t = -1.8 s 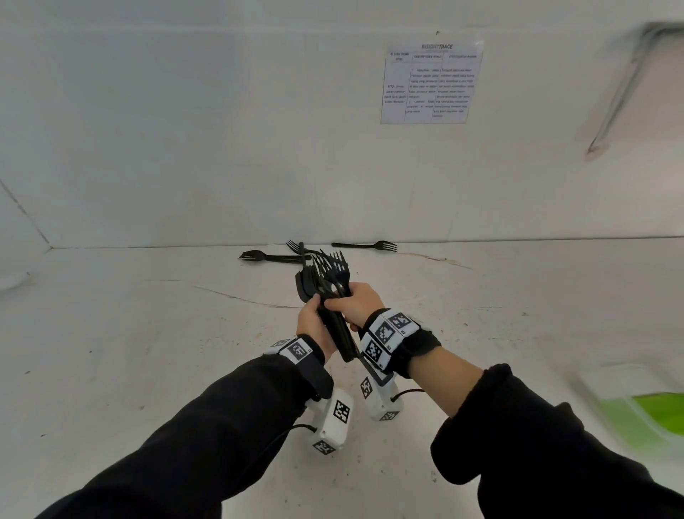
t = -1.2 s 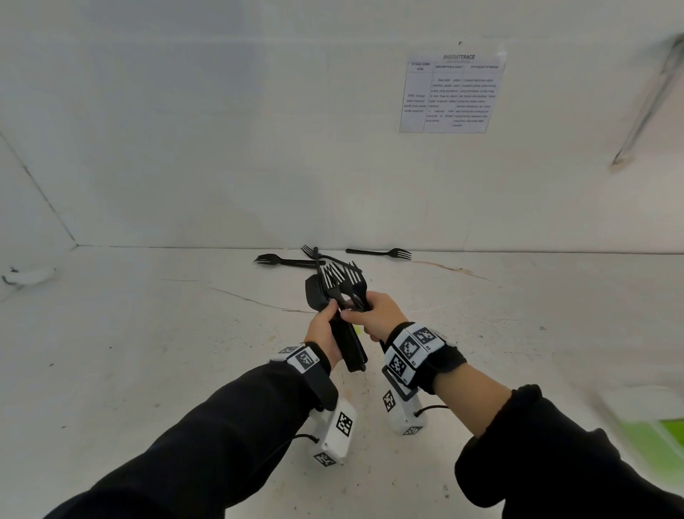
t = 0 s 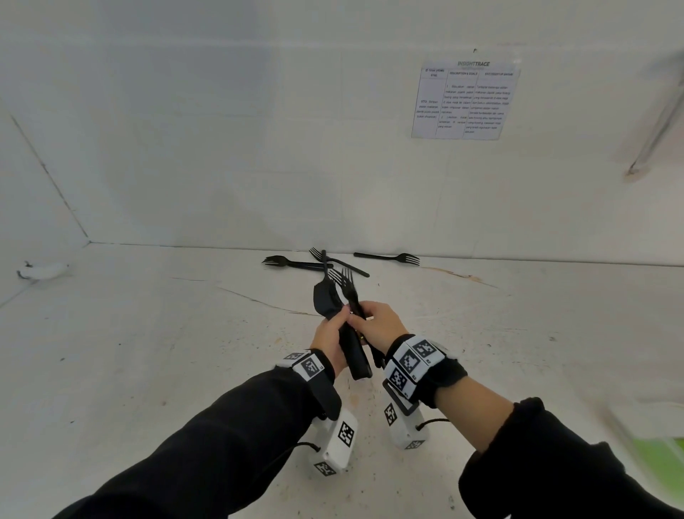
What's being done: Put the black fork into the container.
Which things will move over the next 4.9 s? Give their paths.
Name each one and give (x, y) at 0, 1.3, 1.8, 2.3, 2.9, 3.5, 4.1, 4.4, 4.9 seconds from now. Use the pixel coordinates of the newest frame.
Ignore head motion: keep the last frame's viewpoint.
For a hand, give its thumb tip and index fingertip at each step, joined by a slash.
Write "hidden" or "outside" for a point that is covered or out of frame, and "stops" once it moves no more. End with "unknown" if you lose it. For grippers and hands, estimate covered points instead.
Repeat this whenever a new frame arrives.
stack of black plastic forks: (343, 330) (335, 326) (335, 321) (318, 311) (315, 306) (310, 309) (300, 302) stops
small bunch of black forks: (355, 305) (341, 304) (342, 302) (327, 293) (325, 273) hidden hidden hidden hidden
left hand: (347, 310)/(357, 313) (338, 312)/(346, 309) (339, 313)/(344, 307) (322, 299)/(329, 297) (320, 289)/(328, 294) (307, 292)/(328, 297) (304, 290)/(308, 297) (302, 290)/(306, 296) (299, 290)/(303, 295)
right hand: (347, 315)/(343, 314) (343, 311)/(341, 305) (349, 312)/(338, 302) (327, 299)/(325, 297) (316, 273)/(324, 274) (303, 287)/(314, 294) (324, 277)/(319, 273) (309, 254)/(314, 250) (310, 258)/(312, 263)

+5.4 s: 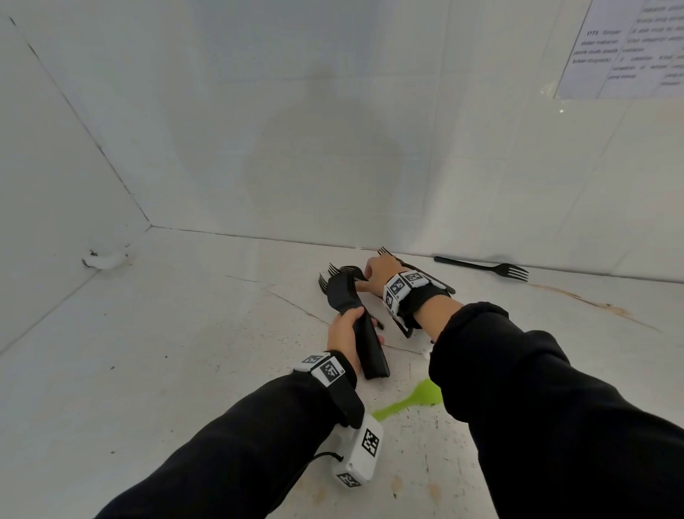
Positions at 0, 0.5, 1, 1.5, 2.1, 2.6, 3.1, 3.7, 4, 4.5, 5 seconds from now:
stack of black plastic forks: (358, 323) (358, 324) (337, 323) (364, 333) (379, 356) (382, 364) (391, 365) (388, 359) (392, 351) (392, 339) (387, 331)
few black plastic forks: (358, 277) (364, 270) (357, 274) (388, 308) (396, 330) (402, 338) (417, 334) (398, 335) (402, 334) hidden hidden
left hand: (363, 310)/(367, 317) (361, 311)/(365, 317) (341, 309)/(344, 313) (369, 316)/(373, 316) (390, 341)/(391, 336) (391, 351)/(394, 342) (396, 351)/(402, 342) (399, 344)/(397, 340) (404, 332)/(402, 333) (404, 327)/(400, 323) (407, 321)/(399, 320)
right hand: (352, 284)/(368, 271) (366, 272)/(370, 276) (357, 287)/(363, 289) (369, 333)/(381, 326) (391, 343)/(399, 327) (400, 343)/(392, 347) (399, 346)/(399, 345) (412, 342)/(403, 335) (410, 341)/(410, 339) (412, 301)/(413, 317) (424, 275)/(425, 274)

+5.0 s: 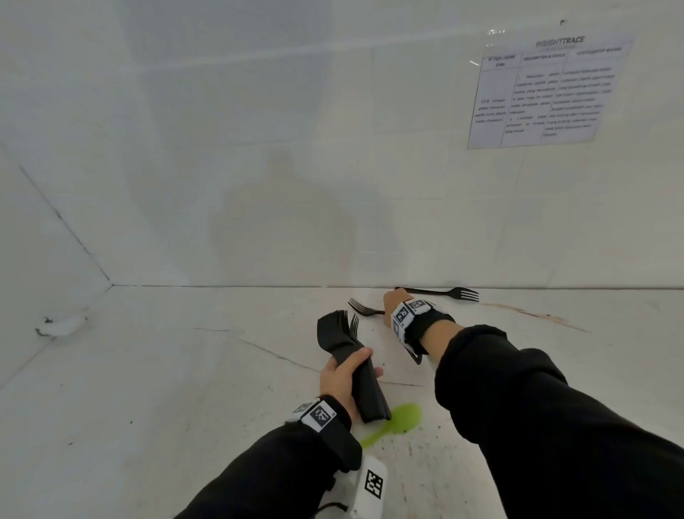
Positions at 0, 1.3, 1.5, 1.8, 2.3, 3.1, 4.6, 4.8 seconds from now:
stack of black plastic forks: (355, 365) (409, 426) (428, 449) (450, 483) outside outside outside outside
black plastic fork: (438, 292) (430, 407) (451, 436) (496, 454) hidden hidden hidden hidden
left hand: (372, 353)/(365, 352) (417, 406)/(418, 396) (432, 424)/(428, 412) (462, 455)/(453, 444) (525, 495)/(514, 464) outside outside outside
right hand: (386, 306)/(388, 305) (428, 413)/(432, 416) (438, 444)/(451, 451) (497, 444)/(464, 442) (545, 488)/(523, 469) outside outside outside

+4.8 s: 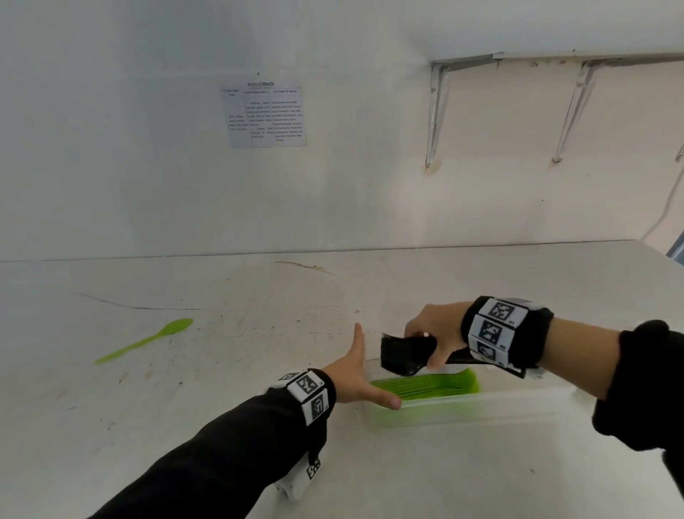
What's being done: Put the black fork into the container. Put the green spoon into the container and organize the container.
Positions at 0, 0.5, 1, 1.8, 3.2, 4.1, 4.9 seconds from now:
stack of black plastic forks: (433, 354) (413, 367) (411, 366) (425, 360) stops
green plastic spoon: (146, 340) (146, 340) (146, 340) (146, 340) (218, 303) (451, 291) (669, 297)
left hand: (404, 402)/(355, 321) (400, 402)/(364, 326) (401, 401)/(359, 325) (209, 387)/(196, 349) (203, 386)/(191, 351) (410, 389)/(363, 327) (661, 407)/(587, 315)
right hand: (427, 366)/(411, 344) (411, 376)/(393, 347) (398, 356)/(383, 332) (192, 307)/(191, 313) (209, 305)/(207, 304) (460, 300)/(451, 285) (675, 299)/(658, 291)

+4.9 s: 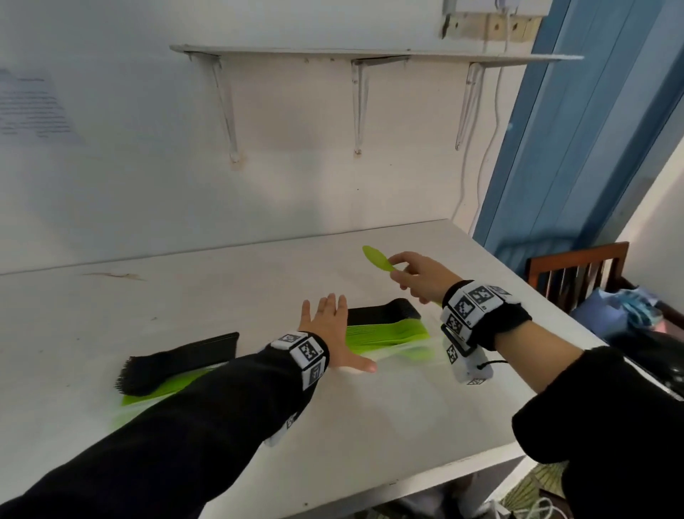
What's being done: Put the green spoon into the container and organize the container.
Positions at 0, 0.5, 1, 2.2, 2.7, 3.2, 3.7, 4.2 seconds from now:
green plastic spoon: (393, 270) (388, 271) (393, 304) hidden hidden hidden hidden hidden
left hand: (376, 367)/(341, 294) (376, 366)/(340, 298) (378, 359)/(340, 295) (371, 368)/(330, 296) (359, 371)/(326, 295) (359, 371)/(322, 300) (359, 369)/(323, 304) (209, 305)/(184, 285)
right hand: (390, 271)/(385, 265) (378, 269)/(385, 255) (401, 279)/(399, 272) (414, 334)/(402, 338) (412, 333)/(401, 342) (448, 300)/(432, 286) (472, 306)/(475, 294) (308, 297)/(303, 270)

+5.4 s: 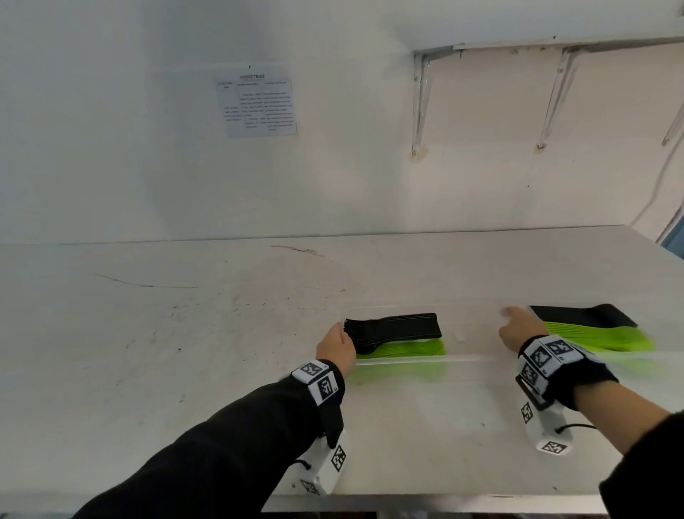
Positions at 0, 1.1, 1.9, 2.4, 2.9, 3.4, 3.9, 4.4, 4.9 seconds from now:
stack of black plastic forks: (392, 331) (164, 311) (160, 324) stops
clear plastic container with green cutlery: (427, 342) (190, 322) (185, 337) stops
clear ribbed plastic lid: hidden hidden (336, 340) (336, 340) (361, 345) (364, 306) (201, 274) (118, 327) (117, 332)
left hand: (340, 330)/(337, 321) (108, 313)/(118, 312) (106, 303)/(94, 293) (286, 311)/(284, 295) (282, 336)/(279, 331) (282, 309)/(279, 287) (114, 256)/(146, 272) (75, 337)/(80, 324) (83, 340)/(86, 332)
right hand: (508, 330)/(508, 314) (267, 299)/(270, 311) (282, 288)/(287, 300) (416, 312)/(418, 307) (440, 322)/(439, 317) (446, 273)/(448, 275) (319, 248)/(308, 256) (241, 309)/(250, 294) (245, 317)/(258, 305)

